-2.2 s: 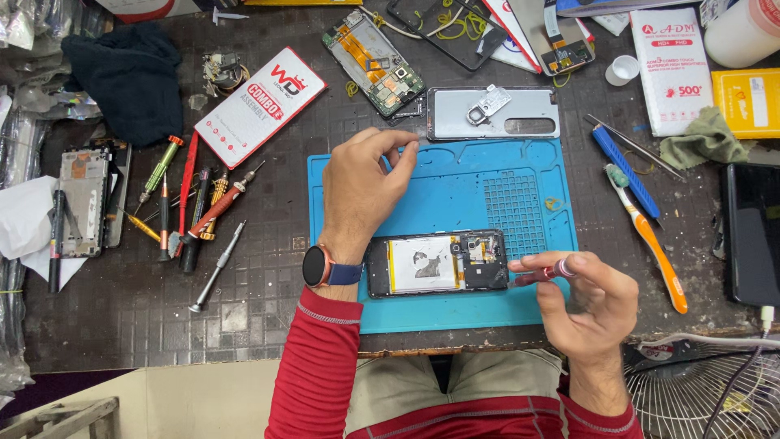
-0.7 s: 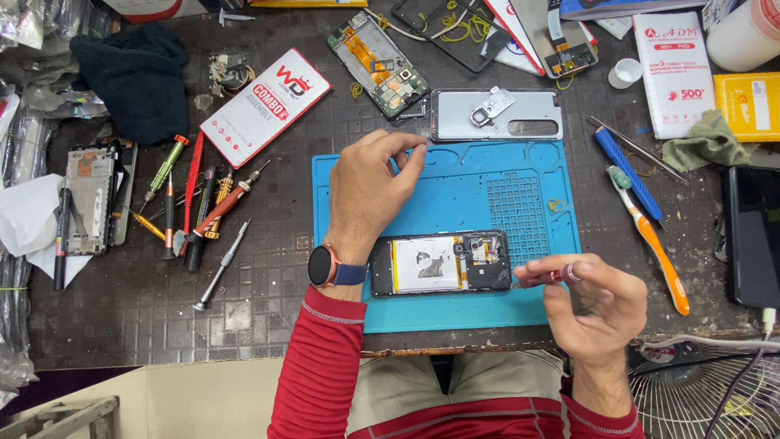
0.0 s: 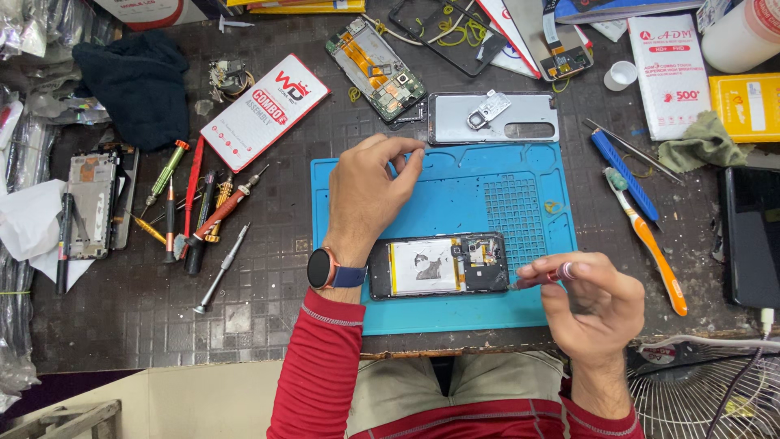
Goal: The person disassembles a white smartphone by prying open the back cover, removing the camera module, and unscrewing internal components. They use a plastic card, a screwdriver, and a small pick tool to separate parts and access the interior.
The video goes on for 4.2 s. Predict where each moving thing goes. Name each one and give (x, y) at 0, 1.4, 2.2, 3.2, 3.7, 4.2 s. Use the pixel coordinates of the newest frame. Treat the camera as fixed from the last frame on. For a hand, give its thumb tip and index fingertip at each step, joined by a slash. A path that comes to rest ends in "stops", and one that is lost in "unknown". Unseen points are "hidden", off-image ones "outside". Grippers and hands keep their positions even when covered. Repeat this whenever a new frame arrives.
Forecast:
red precision screwdriver: (541, 278) (557, 263) (565, 263) (559, 259) (561, 256) (505, 251)
left hand: (420, 155)/(420, 147) (480, 222)/(481, 214) (486, 250)/(488, 231) (430, 162)/(435, 148) (425, 149)/(426, 134) (428, 154)/(428, 144)
right hand: (541, 282)/(579, 261) (562, 265)/(601, 252) (572, 263)/(620, 253) (564, 258)/(616, 254) (561, 256)/(622, 248) (500, 256)/(539, 233)

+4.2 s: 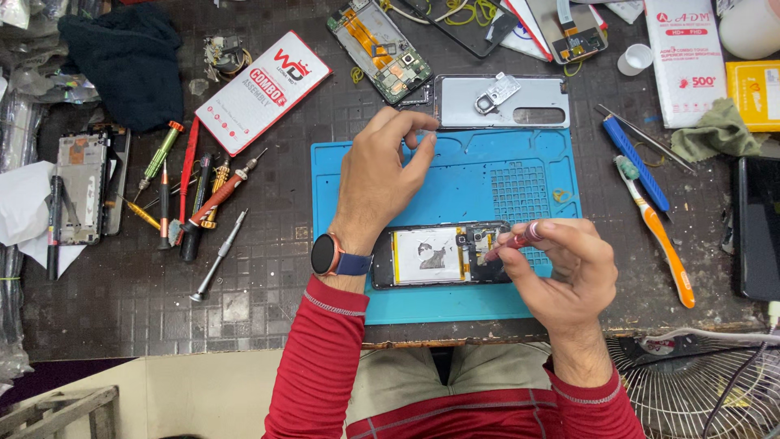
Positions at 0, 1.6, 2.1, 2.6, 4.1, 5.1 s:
red precision screwdriver: (511, 241) (492, 252) stops
right hand: (506, 246)/(548, 223) (490, 258)/(510, 238) (499, 254)/(527, 236) (501, 254)/(529, 230) (494, 252)/(520, 225) (499, 253)/(528, 234)

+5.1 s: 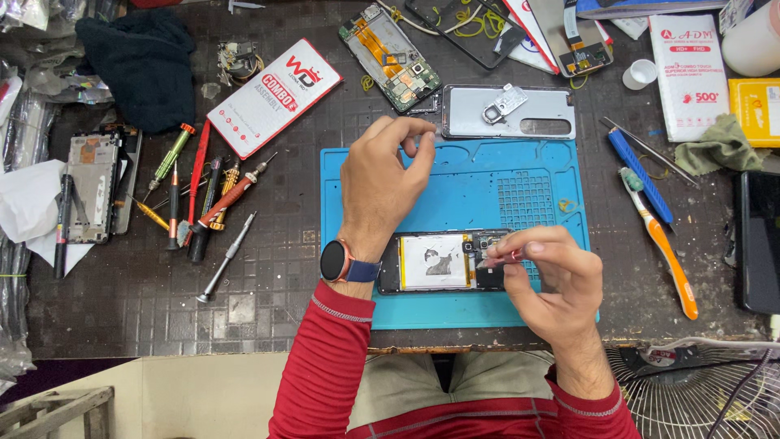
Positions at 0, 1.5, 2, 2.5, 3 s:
red precision screwdriver: (502, 259) (577, 221) (549, 221) (545, 221) (526, 230)
left hand: (432, 138)/(432, 131) (473, 191)/(473, 183) (456, 175)/(461, 165) stops
right hand: (504, 262)/(535, 243) (579, 222)/(636, 219) (545, 227)/(592, 212) (541, 226)/(583, 209) (533, 231)/(562, 223)

